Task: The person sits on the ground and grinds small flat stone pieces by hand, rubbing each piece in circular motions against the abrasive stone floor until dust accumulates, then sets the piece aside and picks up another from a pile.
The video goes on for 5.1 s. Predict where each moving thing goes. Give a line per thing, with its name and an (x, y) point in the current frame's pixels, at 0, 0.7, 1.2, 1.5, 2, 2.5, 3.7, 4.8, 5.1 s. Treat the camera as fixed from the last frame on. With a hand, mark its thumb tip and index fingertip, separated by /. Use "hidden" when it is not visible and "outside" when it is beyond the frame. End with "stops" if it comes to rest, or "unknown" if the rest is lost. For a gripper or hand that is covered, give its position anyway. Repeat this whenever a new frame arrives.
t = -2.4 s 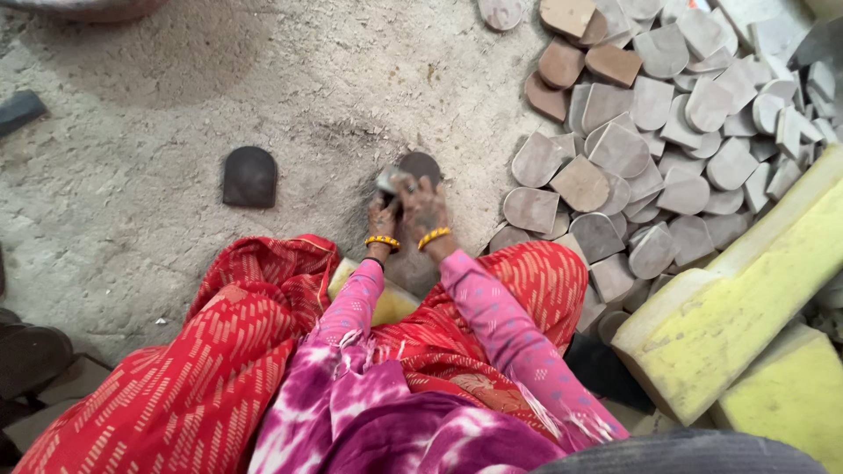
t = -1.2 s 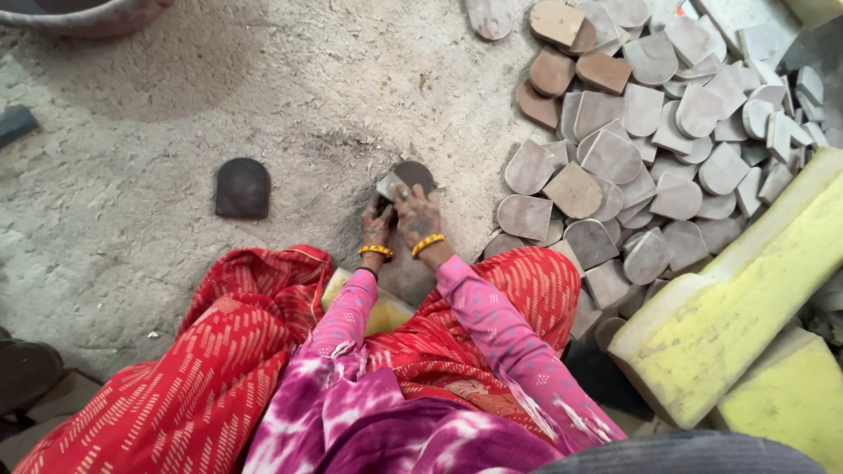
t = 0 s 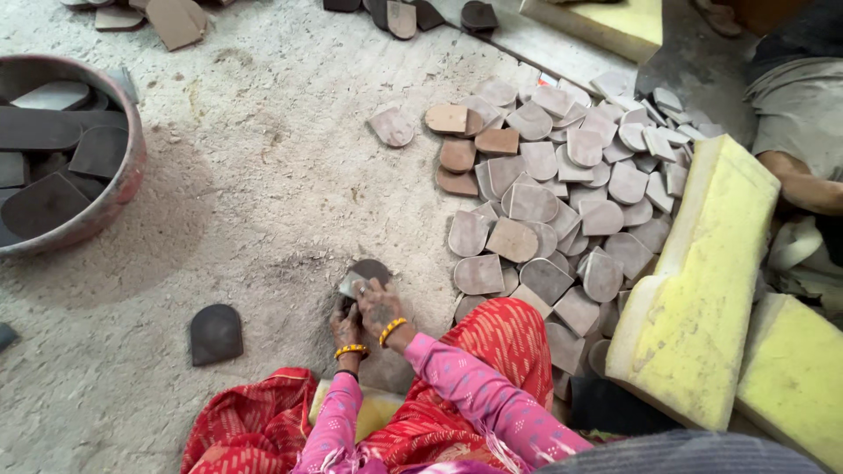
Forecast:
small grey abrasive sheet: (353, 284) (366, 264) (370, 277) (372, 262) (377, 267) (360, 263) (352, 271) (396, 252) (413, 253)
left hand: (360, 286)/(351, 274) (362, 282)/(354, 277) (361, 286)/(355, 275) (361, 285)/(354, 276) (362, 285)/(356, 275) (360, 284)/(355, 274) (361, 282)/(351, 269) (365, 284)/(349, 276) (368, 303)/(362, 313)
right hand: (361, 288)/(352, 260) (366, 296)/(368, 262) (371, 292)/(370, 266) (367, 314)/(378, 267) (370, 304)/(382, 264) (361, 288)/(359, 263) (359, 289)/(349, 258) (397, 252)/(409, 237) (416, 225)/(425, 226)

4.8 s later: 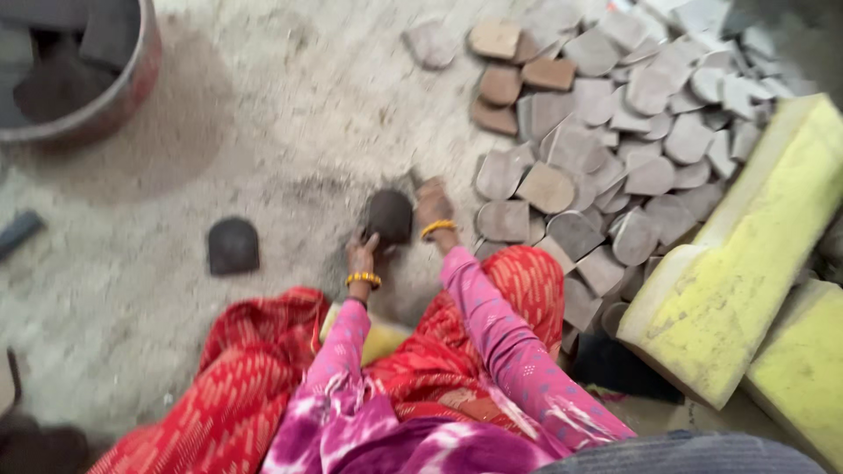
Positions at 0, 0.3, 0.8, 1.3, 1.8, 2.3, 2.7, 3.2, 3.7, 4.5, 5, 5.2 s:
dark arch-shaped stone tile: (389, 216) (393, 222) (394, 232) (372, 217) (371, 212) (363, 226) (363, 225) (367, 221) (366, 221) (380, 214) (380, 213) (375, 217)
small grey abrasive sheet: (419, 188) (437, 191) (426, 196) (430, 190) (365, 218) (359, 196) (360, 203) (370, 202) (376, 202) (376, 227) (377, 228) (388, 192)
left hand: (384, 218)/(368, 207) (385, 236)/(378, 246) (401, 235)/(385, 198) (369, 210)/(356, 202) (375, 220)/(368, 219) (373, 218)/(358, 226) (371, 221)/(365, 221) (377, 221)/(367, 214) (376, 220)/(369, 210) (387, 222)/(376, 214) (385, 223)/(376, 219) (382, 227)/(375, 219)
right hand: (420, 189)/(434, 174) (443, 162)/(452, 165) (429, 166)/(446, 167) (425, 160)/(443, 157) (382, 222)/(366, 199) (366, 214)/(362, 190) (374, 218)/(360, 192) (380, 218)/(369, 195) (378, 216)/(377, 196) (377, 224)/(377, 203) (382, 222)/(376, 198) (384, 211)/(384, 190)

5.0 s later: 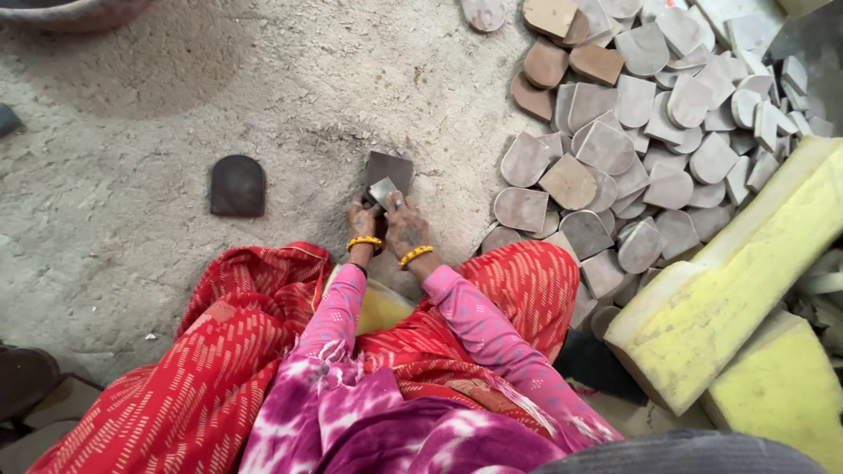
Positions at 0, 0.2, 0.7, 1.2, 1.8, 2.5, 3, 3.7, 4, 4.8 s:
small grey abrasive sheet: (383, 192) (400, 156) (377, 153) (373, 155) (369, 159) (362, 175) (361, 175) (378, 190) (385, 178) (389, 189)
left hand: (390, 188)/(382, 182) (387, 192)/(380, 182) (391, 194)/(379, 175) (399, 195)/(384, 181) (394, 194)/(378, 173) (388, 192)/(380, 171) (384, 190)/(380, 172) (387, 188)/(386, 174) (371, 173)/(378, 162) (378, 176)/(383, 166)
right hand: (390, 187)/(387, 161) (393, 176)/(397, 154) (379, 175)/(374, 152) (386, 169)/(370, 146) (380, 179)/(375, 151) (375, 180)/(363, 151) (381, 187)/(370, 161) (387, 187)/(373, 159) (379, 201)/(387, 157) (397, 206)/(388, 175)

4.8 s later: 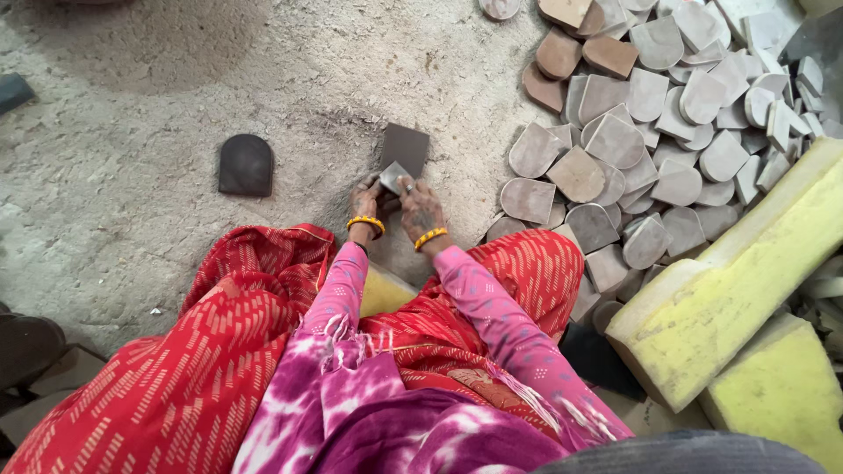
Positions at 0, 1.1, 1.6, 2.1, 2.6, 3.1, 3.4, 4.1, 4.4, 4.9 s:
dark arch-shaped stone tile: (403, 154) (404, 148) (409, 156) (395, 175) (397, 166) (401, 164) (389, 171) stops
small grey abrasive sheet: (395, 178) (422, 164) (456, 172) (452, 170) (391, 176) (385, 167) (412, 150) (411, 145) (404, 161) (407, 156)
left hand: (384, 164)/(390, 155) (390, 149)/(401, 165) (411, 152)/(396, 127) (397, 159)/(386, 154) (394, 168)/(384, 157) (398, 174)/(386, 157) (402, 177)/(393, 160) (403, 177)/(387, 163) (403, 177)/(388, 159) (404, 176)/(386, 156)
right hand: (403, 195)/(395, 163) (421, 178)/(423, 150) (474, 146)/(478, 155) (463, 145)/(476, 144) (407, 187)/(406, 150) (396, 175)/(394, 144) (412, 174)/(418, 145) (406, 168)/(407, 150) (406, 172)/(404, 147) (401, 174)/(403, 146)

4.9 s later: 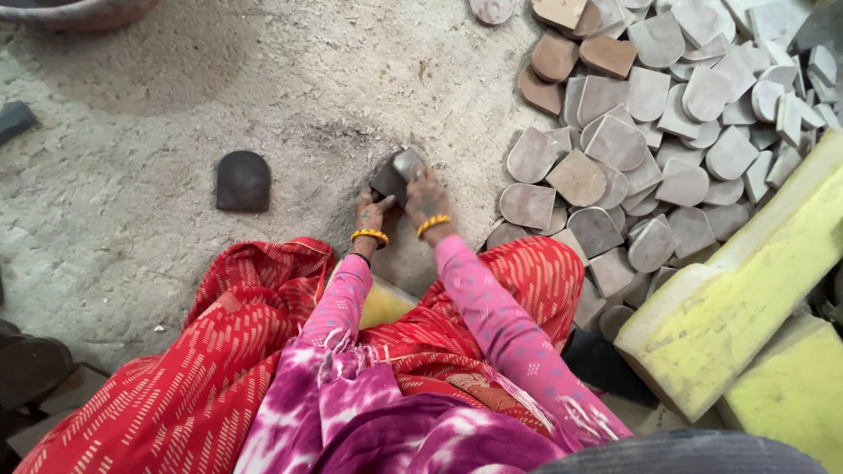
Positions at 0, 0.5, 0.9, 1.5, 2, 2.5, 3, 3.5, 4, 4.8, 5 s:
dark arch-shaped stone tile: (391, 179) (394, 173) (383, 175) (385, 199) (381, 206) (384, 194) (388, 190) (379, 195) (375, 192) (370, 209) (368, 207)
small grey abrasive sheet: (407, 163) (418, 150) (410, 153) (387, 185) (382, 191) (390, 173) (396, 166) (395, 172) (394, 171) (370, 190) (374, 184)
left hand: (405, 184)/(387, 164) (404, 177)/(392, 159) (378, 176)/(367, 155) (399, 182)/(396, 174) (394, 185)/(393, 184) (393, 186)/(396, 178) (386, 176)/(396, 162) (385, 181)/(396, 164) (388, 187)/(388, 164) (366, 215)/(371, 197) (365, 213)/(368, 194)
right hand: (402, 181)/(402, 154) (419, 172)/(424, 148) (415, 166)/(416, 140) (404, 192)/(392, 147) (401, 199)/(393, 154) (402, 197)/(390, 163) (404, 196)/(391, 160) (402, 206)/(390, 167) (404, 190)/(380, 147) (355, 207)/(341, 175) (376, 205)/(367, 170)

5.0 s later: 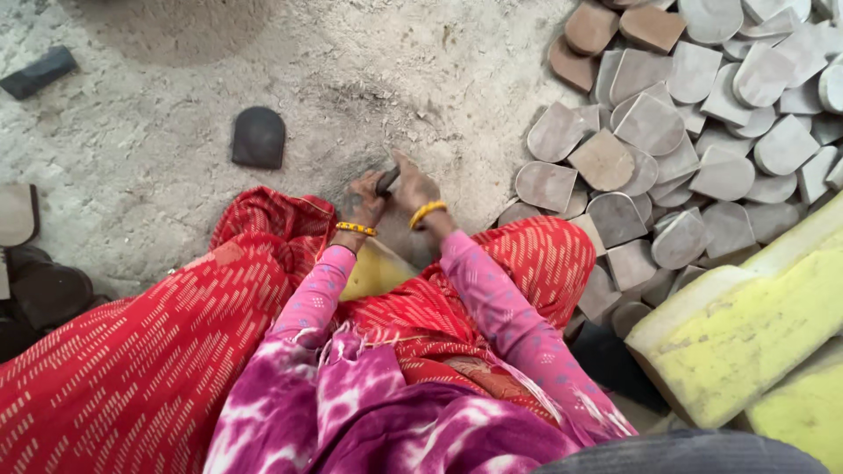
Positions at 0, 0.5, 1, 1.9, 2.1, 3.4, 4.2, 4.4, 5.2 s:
dark arch-shaped stone tile: (387, 180) (382, 179) (379, 177) (388, 165) (376, 177) (377, 167) stops
small grey abrasive sheet: (395, 158) (393, 163) (389, 156) (394, 145) (376, 158) (374, 154) (388, 145) (392, 144) (394, 138)
left hand: (384, 187)/(388, 168) (385, 177)/(380, 157) (389, 184)/(386, 160) (385, 164)/(399, 144) (388, 164)/(393, 157) (392, 165)/(387, 150) (386, 170)/(386, 151) (381, 168)/(392, 143) (380, 163)/(389, 142)
right hand: (395, 180)/(389, 143) (376, 191)/(372, 154) (392, 174)/(379, 158) (395, 171)/(384, 130) (399, 169)/(392, 126) (395, 184)/(389, 135) (406, 170)/(396, 128) (409, 170)/(398, 129) (404, 164)/(397, 125)

